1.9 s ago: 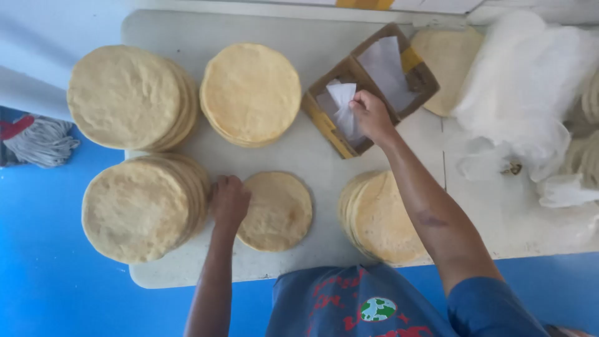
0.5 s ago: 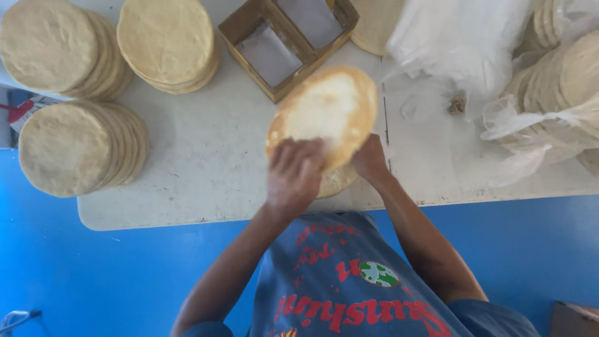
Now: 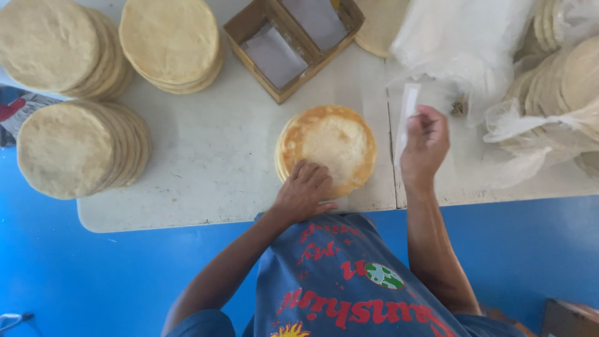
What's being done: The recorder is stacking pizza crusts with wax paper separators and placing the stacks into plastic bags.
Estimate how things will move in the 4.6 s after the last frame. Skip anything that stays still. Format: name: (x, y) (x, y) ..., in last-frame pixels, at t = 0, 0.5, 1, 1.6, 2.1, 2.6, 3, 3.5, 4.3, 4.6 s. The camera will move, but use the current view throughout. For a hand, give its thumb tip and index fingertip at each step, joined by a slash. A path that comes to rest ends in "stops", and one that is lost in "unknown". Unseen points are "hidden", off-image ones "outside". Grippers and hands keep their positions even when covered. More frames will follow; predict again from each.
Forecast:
single pizza crust: (329, 151) (316, 135) hidden hidden hidden hidden hidden hidden hidden hidden
stack of browned pizza crusts: (326, 153) (326, 153) (324, 142) (332, 150) (344, 162) (353, 161) (343, 159) (337, 158) (330, 151) (315, 152)
wax paper sheet: (408, 117) (289, 51) (278, 37) stops
left hand: (334, 206)/(330, 180) (280, 57)/(276, 47) (267, 122)/(271, 123) (275, 140)/(290, 141) (300, 149)/(323, 142) (327, 181)/(326, 128) (326, 176)/(321, 132) (328, 171)/(315, 129) (277, 158)/(274, 150) (279, 136)/(276, 121)
right hand: (411, 117)/(417, 109) (344, 94)/(343, 85) (361, 123)/(360, 118) (365, 140)/(361, 130) (385, 149)/(368, 142) (388, 141)/(368, 125) (384, 142)/(364, 129) (381, 144)/(356, 133) (363, 150)/(364, 139) (369, 151)/(350, 150)

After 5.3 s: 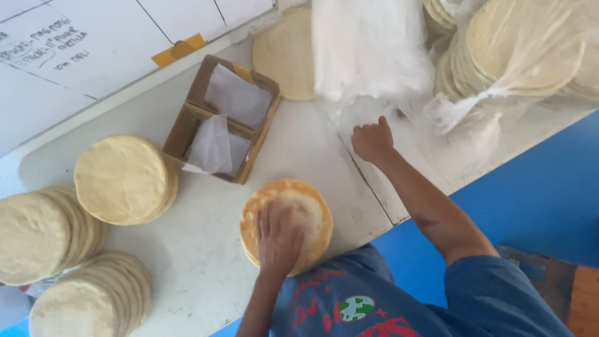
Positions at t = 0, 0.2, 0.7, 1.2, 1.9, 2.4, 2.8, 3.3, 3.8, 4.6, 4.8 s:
wax paper sheet: (210, 145) (210, 145) (210, 145) (210, 145) (210, 145) (210, 145) (210, 145) (210, 145) (210, 145) (68, 175) (79, 184)
clear plastic bag: (370, 80) (372, 76) (347, 140) (305, 241) (261, 262) (263, 251) (263, 245) (280, 203) (289, 178) (318, 173) (334, 173)
left hand: (303, 229)/(290, 207) (304, 232)/(292, 209) (305, 224)/(297, 207) (284, 242)/(290, 233) (179, 315)/(178, 301) (342, 291)/(298, 248) (301, 249)/(285, 227) (217, 236)/(213, 233) (155, 207)/(94, 216) (81, 190)/(74, 186) (82, 197)/(79, 196)
right hand: (363, 143)/(365, 146) (362, 110)/(368, 94) (335, 206)/(340, 183) (315, 215)/(302, 204) (363, 192)/(359, 202) (328, 179)/(306, 172) (312, 166)/(300, 153) (353, 148)/(354, 142) (350, 147)/(343, 132) (383, 157)/(382, 151) (399, 162)/(399, 154)

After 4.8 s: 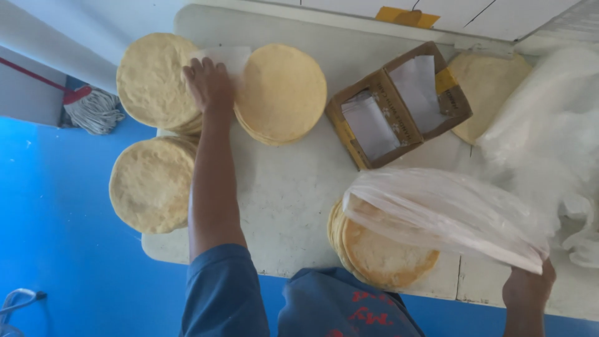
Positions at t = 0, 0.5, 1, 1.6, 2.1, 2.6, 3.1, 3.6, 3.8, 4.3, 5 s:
stack of browned pizza crusts: (384, 242) (384, 242) (384, 242) (384, 242) (384, 242) (384, 242) (384, 242) (387, 255) (382, 259) (383, 268) (380, 266)
wax paper sheet: (225, 62) (381, 130) (377, 117) stops
clear plastic bag: (445, 213) (441, 219) (443, 225) (424, 210) (390, 214) (415, 158) (407, 161) (381, 166) (379, 168) (387, 187) (375, 200)
two-compartment cardboard box: (399, 105) (399, 105) (399, 105) (399, 105) (399, 108) (459, 158) stops
left hand: (220, 75)/(217, 72) (380, 144)/(377, 143) (456, 261)/(469, 242) (526, 314)/(540, 265) (347, 138)/(345, 124) (391, 193)/(382, 167) (370, 183)/(366, 169) (372, 195)/(369, 182) (352, 196)/(350, 195) (377, 217)/(373, 218) (355, 219)/(358, 216)
right hand: (519, 250)/(521, 243) (526, 256)/(523, 249) (543, 251)/(555, 244) (550, 216)/(527, 195) (431, 228)/(439, 214) (476, 179)/(490, 170) (479, 172)/(506, 159) (396, 203)/(390, 204) (389, 211)/(382, 214) (382, 216)/(376, 217) (399, 228)/(391, 224)

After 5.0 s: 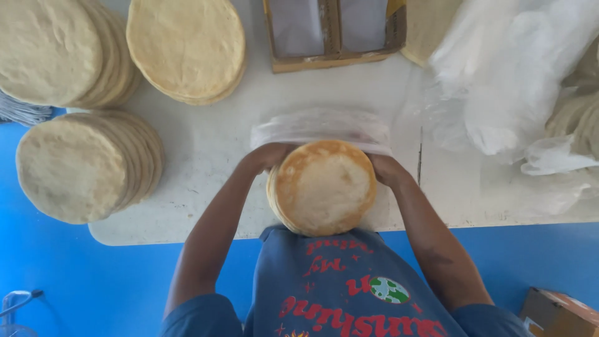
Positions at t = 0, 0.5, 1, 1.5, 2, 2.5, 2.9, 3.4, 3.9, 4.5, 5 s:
stack of browned pizza crusts: (323, 187) (336, 199) (336, 199) (336, 199) (336, 199) (336, 199) (336, 199) (329, 162) (338, 209) (333, 203) (348, 171)
clear plastic bag: (323, 128) (323, 147) (318, 181) (319, 200) (315, 196) (329, 183) (324, 183) (322, 184) (326, 209) (323, 203) (338, 183)
left hand: (302, 150)/(309, 148) (288, 172)/(266, 147) (264, 207)/(244, 187) (264, 254)/(264, 254) (292, 251)/(279, 226) (253, 212)/(252, 190) (262, 243)/(271, 238) (287, 192)/(272, 179) (275, 205)/(277, 185) (284, 160)/(284, 157) (305, 201)/(309, 198)
right hand: (353, 152)/(346, 150) (369, 161)/(364, 147) (372, 199)/(388, 179) (378, 239)/(382, 228) (357, 235)/(364, 214) (403, 233)/(408, 229) (381, 223)/(379, 215) (353, 194)/(364, 176) (382, 227)/(383, 209) (392, 206)/(384, 203) (365, 214)/(370, 199)

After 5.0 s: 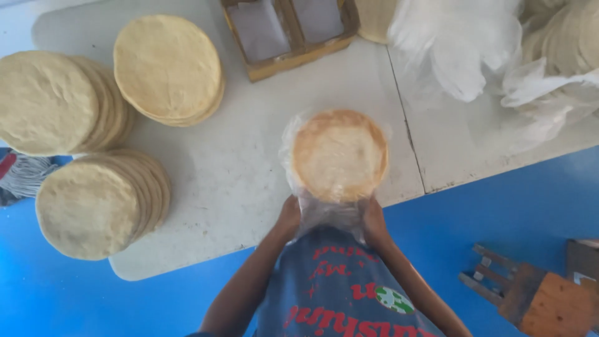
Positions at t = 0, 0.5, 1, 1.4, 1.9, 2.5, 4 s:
stack of browned pizza crusts: (340, 157) (333, 159) (318, 176) (323, 178) (325, 178) (334, 157) (351, 153)
clear plastic bag: (334, 172) (332, 182) (317, 195) (321, 184) (319, 180) (332, 168) (305, 160)
left hand: (306, 195)/(309, 192) (289, 188)/(287, 198) (261, 168)/(262, 166) (283, 127)/(283, 132) (288, 120)/(290, 126) (283, 162)/(300, 160) (204, 175)/(207, 163)
right hand: (365, 197)/(367, 183) (373, 207)/(379, 202) (392, 154)/(388, 154) (392, 137)/(390, 141) (377, 142)/(376, 148) (369, 187)/(363, 177) (367, 192)/(372, 170)

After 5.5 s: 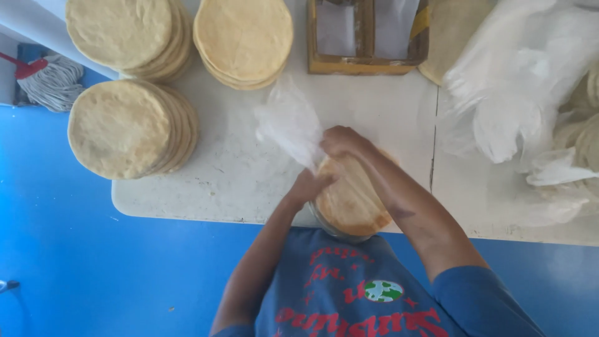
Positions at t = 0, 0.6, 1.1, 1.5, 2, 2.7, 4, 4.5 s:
clear plastic bag: (320, 159) (329, 166) (331, 163) (328, 154) (338, 163) (341, 175) (333, 174) (328, 175)
left hand: (332, 176)/(326, 165) (337, 144)/(344, 152) (322, 116)/(326, 106) (342, 170)/(339, 153) (333, 153)/(330, 153) (315, 166)/(310, 161) (300, 156)/(302, 156) (287, 151)/(288, 144)
right hand: (320, 150)/(325, 147) (346, 148)/(356, 140) (314, 161)/(321, 148) (301, 139)/(308, 133) (317, 115)/(313, 107) (325, 111)/(321, 105) (300, 163)/(303, 152) (295, 147)/(297, 142)

